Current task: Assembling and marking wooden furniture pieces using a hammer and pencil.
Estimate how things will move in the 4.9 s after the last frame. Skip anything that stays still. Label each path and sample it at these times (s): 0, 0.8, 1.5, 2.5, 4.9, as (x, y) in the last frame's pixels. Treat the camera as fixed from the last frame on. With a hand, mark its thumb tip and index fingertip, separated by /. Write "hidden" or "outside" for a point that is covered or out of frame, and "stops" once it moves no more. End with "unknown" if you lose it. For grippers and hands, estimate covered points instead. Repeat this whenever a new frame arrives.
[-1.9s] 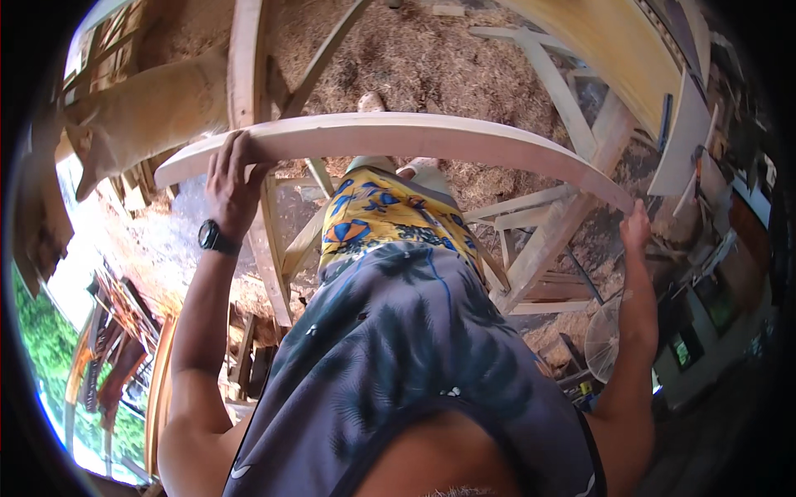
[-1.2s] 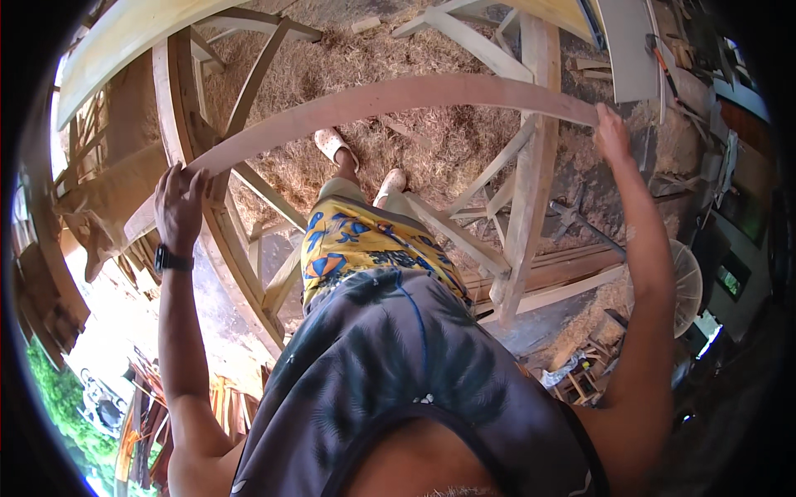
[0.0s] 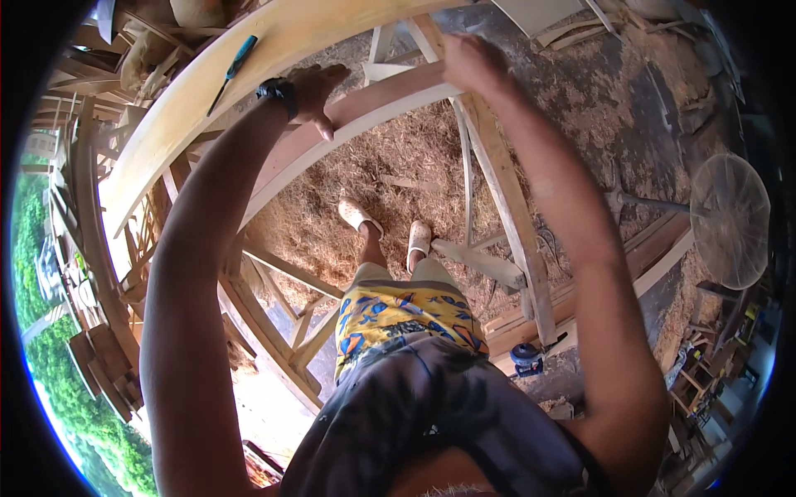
curved wooden piece: (333, 122) (327, 146) (332, 139) (310, 158) hidden
pencil: hidden hidden hidden (487, 105) (466, 84)
left hand: (328, 135)/(350, 68) (342, 147)/(366, 78) (367, 138)/(387, 80) (353, 136)/(373, 75) unknown
right hand: (457, 59)/(454, 55) (377, 53)/(381, 56) (405, 80)/(416, 68) (494, 109)/(490, 106) (469, 79)/(470, 80)

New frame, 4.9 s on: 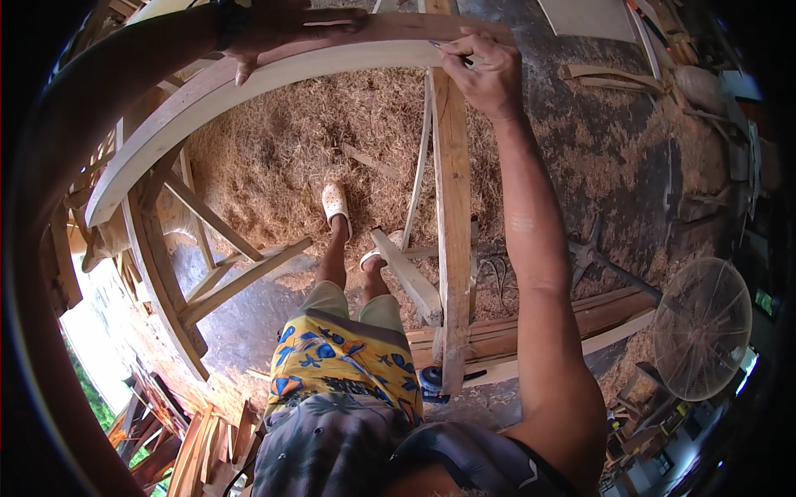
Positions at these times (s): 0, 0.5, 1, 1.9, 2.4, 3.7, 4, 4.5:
curved wooden piece: hidden hidden (279, 61) (250, 80) (263, 97) (289, 56) (286, 80) (283, 82)
pencil: (442, 48) (441, 48) (444, 47) (488, 59) hidden (417, 28) (418, 45) (416, 48)
right hand: (448, 44)/(449, 46) (447, 48)/(448, 45) (450, 44)/(451, 46) (483, 38)/(484, 37) (506, 47)/(507, 46) (433, 21)/(426, 25) (427, 34)/(423, 43) (425, 38)/(422, 47)

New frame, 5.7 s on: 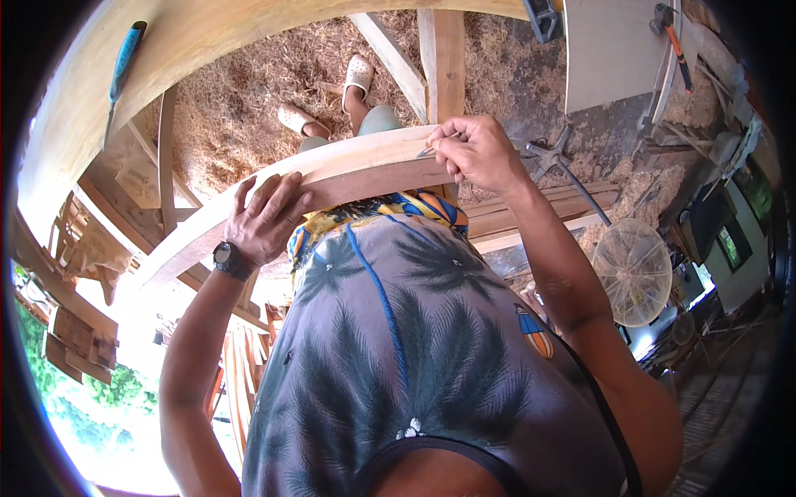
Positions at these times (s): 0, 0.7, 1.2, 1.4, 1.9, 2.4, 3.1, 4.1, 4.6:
curved wooden piece: (308, 181) (309, 180) (312, 178) (310, 179) (311, 178) (310, 179) (312, 176) (231, 215) (230, 208)
pencil: (429, 149) (450, 146) (448, 148) (447, 147) (446, 148) (445, 147) (543, 160) (324, 180) (323, 158)
left hand: (297, 215)/(307, 190) (294, 214)/(306, 191) (295, 214)/(304, 190) (292, 216)/(302, 191) (292, 216)/(301, 191) (293, 216)/(303, 190) (291, 216)/(301, 189) (236, 223)/(202, 200) (281, 251)/(287, 226)
right hand: (438, 138)/(433, 142) (459, 133)/(455, 137) (457, 133)/(454, 138) (456, 133)/(453, 138) (455, 132)/(453, 139) (453, 132)/(451, 139) (567, 113)/(553, 106) (331, 168)/(324, 169) (332, 146)/(328, 147)

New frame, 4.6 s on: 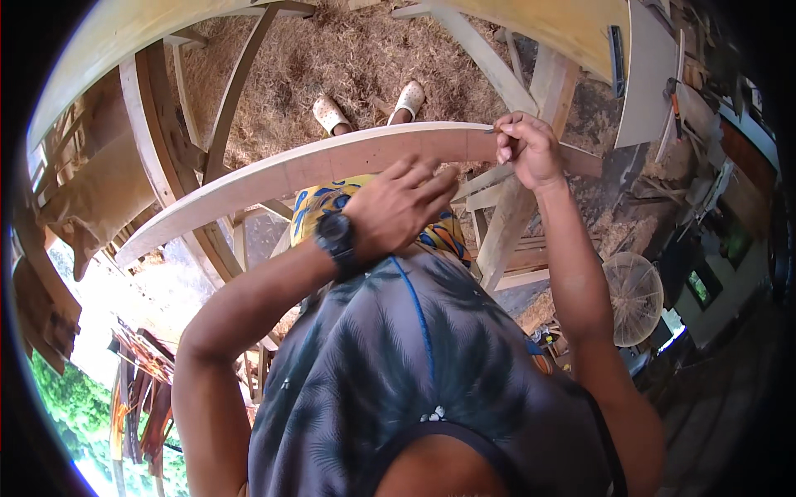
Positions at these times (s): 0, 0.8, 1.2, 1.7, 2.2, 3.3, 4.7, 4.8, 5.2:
curved wooden piece: (348, 157) (360, 156) (358, 158) (353, 164) (353, 165) (371, 156) (380, 155) (380, 154) (359, 162)
pencil: (494, 130) (485, 142) (439, 129) (427, 138) (428, 138) (477, 130) (469, 140) (469, 140) (469, 131)
left hand: (428, 208)/(449, 180) (462, 201)/(487, 175) (453, 202)/(477, 177) (460, 198)/(482, 176) (456, 206)/(481, 179) (457, 203)/(494, 168) (453, 204)/(489, 173) stops
right hand: (510, 122)/(502, 123) (502, 132)/(492, 133) (455, 116)/(449, 120) (438, 122)/(432, 129) (440, 124)/(434, 130) (487, 118)/(479, 122) (480, 127)/(474, 132) (480, 126)/(475, 131) (481, 122)/(475, 125)

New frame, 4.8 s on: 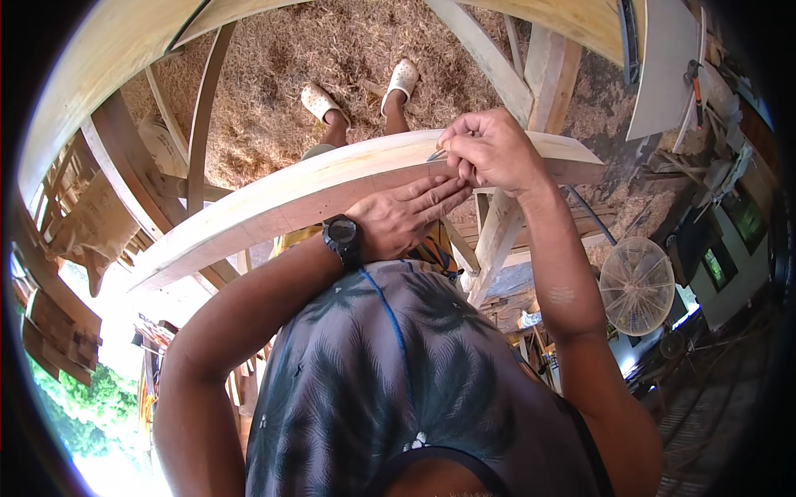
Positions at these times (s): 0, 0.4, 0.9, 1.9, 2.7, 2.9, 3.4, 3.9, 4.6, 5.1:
curved wooden piece: (342, 178) (322, 188) (301, 191) (299, 192) (298, 192) (297, 191) (299, 190) stops
pencil: (438, 155) (438, 144) (292, 185) (302, 187) (301, 185) (301, 184) (263, 197) stops
left hand: (427, 223)/(464, 189) (423, 227)/(468, 186) (451, 222)/(473, 181) (458, 208)/(476, 165) (457, 220)/(479, 176) (457, 219)/(479, 176) (469, 213)/(490, 180) (475, 205)/(495, 180) (476, 215)/(496, 180) (481, 206)/(499, 176)
right hand: (450, 138)/(445, 143) (452, 132)/(446, 135) (297, 163)/(300, 176) (303, 164)/(307, 173) (302, 165)/(309, 177) (302, 165)/(309, 176) (264, 178)/(269, 185) stops

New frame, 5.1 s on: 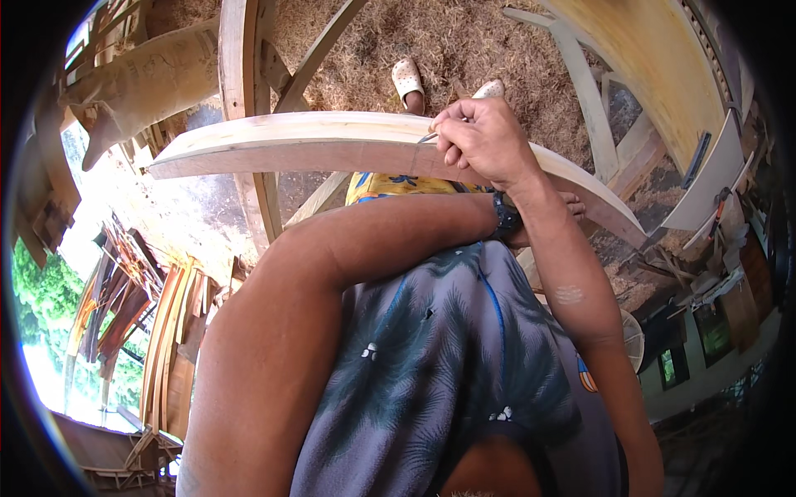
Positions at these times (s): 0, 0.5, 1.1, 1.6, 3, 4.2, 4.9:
curved wooden piece: (400, 144) (400, 144) (399, 144) (402, 141) (411, 128) (309, 139) (316, 132)
pencil: (429, 137) (430, 135) (429, 138) (433, 133) (456, 104) hidden hidden
left hand: (554, 231)/(580, 214) (552, 238)/(576, 213) (554, 236)/(578, 217) (553, 236)/(578, 220) (391, 119)/(353, 104) (207, 157)/(182, 172) (205, 159)/(197, 130)
right hand: (443, 120)/(441, 132) (444, 118)/(438, 125) (444, 119)/(439, 127) (448, 117)/(442, 123) (459, 79)/(450, 82) (515, 120)/(510, 117) (535, 119)/(529, 118)

